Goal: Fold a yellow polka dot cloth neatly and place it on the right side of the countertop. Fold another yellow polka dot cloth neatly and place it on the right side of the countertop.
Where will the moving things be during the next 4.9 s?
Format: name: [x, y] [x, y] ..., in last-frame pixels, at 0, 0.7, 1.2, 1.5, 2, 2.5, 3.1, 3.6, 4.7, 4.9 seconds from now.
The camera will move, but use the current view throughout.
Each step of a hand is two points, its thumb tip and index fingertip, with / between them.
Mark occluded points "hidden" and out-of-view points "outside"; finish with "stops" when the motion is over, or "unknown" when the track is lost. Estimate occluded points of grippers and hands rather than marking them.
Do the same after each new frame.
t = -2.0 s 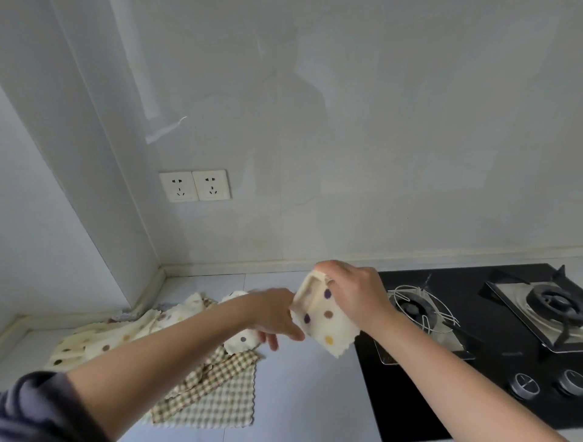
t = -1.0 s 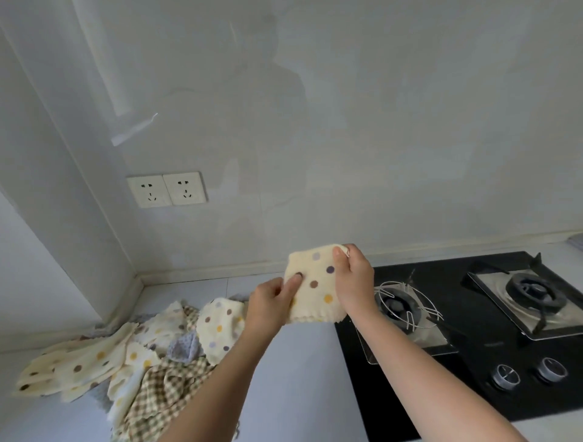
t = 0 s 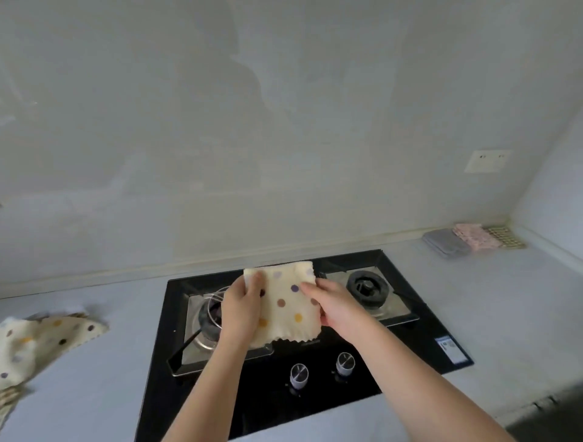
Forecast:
yellow polka dot cloth: [282, 303] [461, 250] [447, 253] [423, 248] [414, 247] [416, 250] [416, 250] hidden hidden hidden
yellow polka dot cloth: [38, 342] [38, 342] [38, 342] [38, 342] [38, 342] [38, 342] [38, 342] [38, 342] [13, 339] outside
left hand: [256, 271]/[262, 293] [449, 260]/[437, 250] [435, 258]/[427, 255] [421, 260]/[407, 252] [410, 261]/[404, 246] [435, 283]/[426, 274] [331, 399]/[322, 382] [139, 412]/[135, 399] outside outside
right hand: [301, 284]/[295, 288] [473, 256]/[469, 254] [459, 257]/[453, 254] [445, 256]/[441, 249] [430, 261]/[418, 249] [447, 276]/[435, 260] [372, 352]/[359, 323] [192, 353]/[183, 330] [16, 359]/[29, 334] outside

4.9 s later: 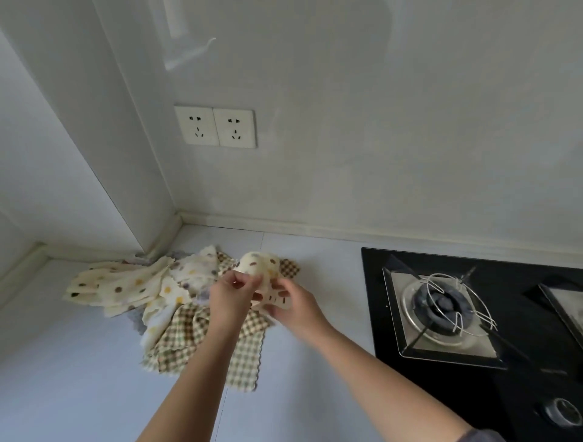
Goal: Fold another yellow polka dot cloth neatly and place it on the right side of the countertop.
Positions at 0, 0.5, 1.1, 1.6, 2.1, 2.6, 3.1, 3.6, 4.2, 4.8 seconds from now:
yellow polka dot cloth: [261, 276] [273, 316] [308, 300] [301, 273] [296, 299] [314, 310] [315, 266] [315, 371] [314, 359] [312, 356]
left hand: [259, 275]/[253, 284] [262, 287]/[267, 294] [273, 288]/[273, 285] [305, 297]/[295, 285] [275, 270]/[274, 271] [248, 267]/[262, 261] [258, 269]/[269, 260] [257, 394]/[263, 402] [265, 331]/[266, 336] [293, 365]/[291, 337]
right hand: [260, 306]/[267, 284] [294, 272]/[292, 287] [333, 266]/[333, 243] [324, 266]/[319, 250] [324, 274]/[339, 280] [339, 277]/[342, 269] [381, 275]/[390, 277] [378, 409]/[384, 405] [369, 341]/[370, 337] [329, 375]/[332, 345]

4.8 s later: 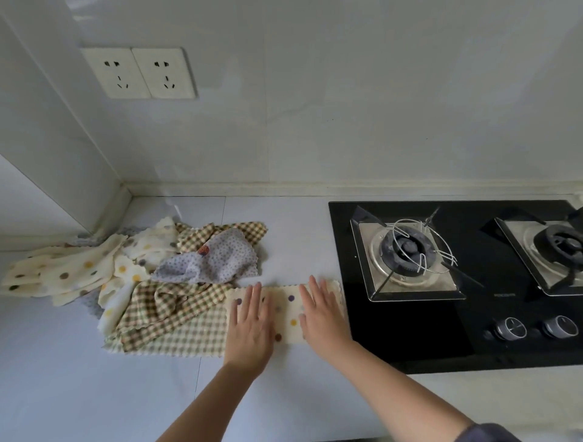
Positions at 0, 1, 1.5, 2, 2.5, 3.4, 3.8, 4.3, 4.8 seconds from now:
yellow polka dot cloth: [286, 314] [283, 328] [257, 327] [254, 304] [258, 290] [246, 287] [258, 289] [290, 275] [303, 246]
left hand: [266, 325]/[262, 298] [288, 318]/[287, 319] [242, 302]/[246, 300] [218, 282]/[242, 285] [249, 281]/[246, 279] [233, 278]/[238, 278] [242, 286]/[242, 257] [269, 272]/[253, 261] [277, 235]/[279, 209]
right hand: [303, 328]/[305, 300] [333, 318]/[328, 302] [275, 299]/[271, 302] [298, 278]/[290, 284] [267, 278]/[261, 234] [262, 311]/[260, 280] [277, 281]/[282, 277] [308, 255]/[314, 252] [330, 234]/[323, 221]

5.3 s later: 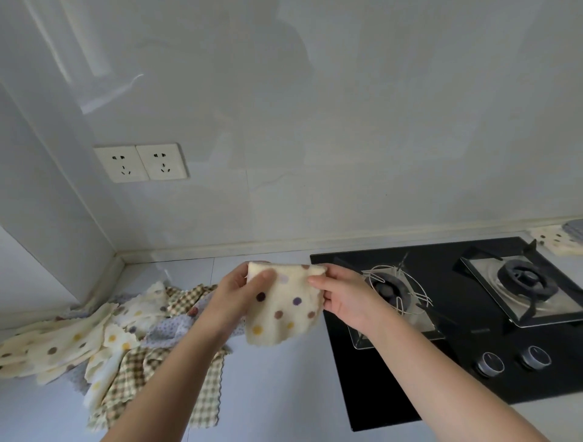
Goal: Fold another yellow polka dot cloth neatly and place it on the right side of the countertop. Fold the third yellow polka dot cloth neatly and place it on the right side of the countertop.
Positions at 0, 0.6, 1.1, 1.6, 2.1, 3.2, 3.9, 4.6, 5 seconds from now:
yellow polka dot cloth: [282, 301] [433, 312] outside outside outside [556, 240] stops
left hand: [270, 273]/[273, 273] [419, 287]/[414, 287] outside outside outside [571, 234]/[537, 229] outside outside [414, 365]/[422, 353]
right hand: [308, 282]/[303, 274] [447, 284]/[433, 287] outside outside outside [560, 246]/[546, 243] outside outside [442, 311]/[425, 304]

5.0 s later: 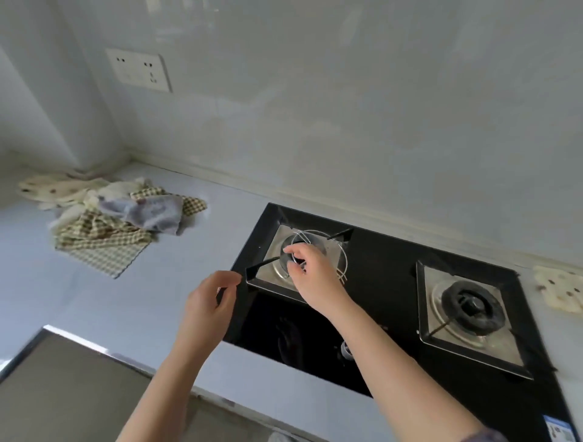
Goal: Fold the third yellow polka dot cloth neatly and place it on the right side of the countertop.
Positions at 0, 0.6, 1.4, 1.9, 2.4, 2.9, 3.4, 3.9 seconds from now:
gray speckled cloth: [148, 212] [148, 212] [143, 217] [137, 225] [132, 228] [127, 225] [118, 220] [109, 218]
left hand: [230, 284]/[244, 280] [88, 239]/[98, 237] [111, 216]/[112, 211] [108, 233]/[96, 227] [112, 224]/[111, 228] [101, 210]/[102, 215] [115, 219]/[104, 216] [87, 183]/[118, 195]
right hand: [290, 259]/[282, 249] [156, 242]/[157, 240] [150, 232]/[154, 233] [149, 237]/[156, 221] [131, 231]/[133, 225] [143, 213]/[138, 215] [127, 184]/[124, 182] [169, 218]/[162, 235]

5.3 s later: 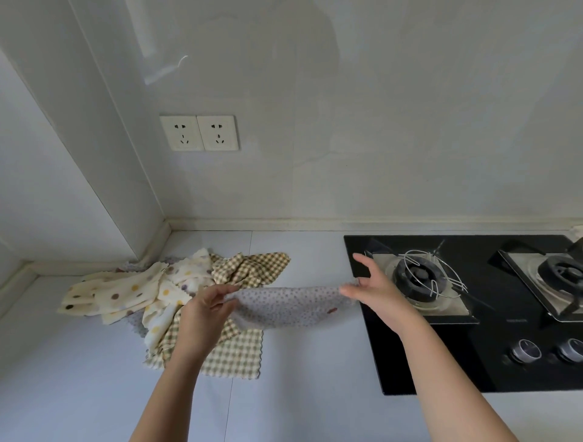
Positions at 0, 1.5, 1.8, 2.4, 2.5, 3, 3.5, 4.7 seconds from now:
gray speckled cloth: [290, 306] [281, 319] [275, 330] [280, 318] [281, 319] [287, 311] [273, 310] [297, 301]
left hand: [236, 303]/[237, 291] [281, 282]/[274, 279] [280, 283]/[271, 277] [276, 288]/[283, 277] [278, 288]/[286, 280] [277, 290]/[274, 289] [277, 286]/[262, 284] [268, 258]/[271, 264]
right hand: [337, 289]/[345, 261] [308, 273]/[305, 271] [302, 285]/[304, 277] [308, 282]/[318, 278] [310, 276]/[318, 275] [313, 273]/[317, 274] [310, 274]/[318, 277] [328, 257]/[321, 259]

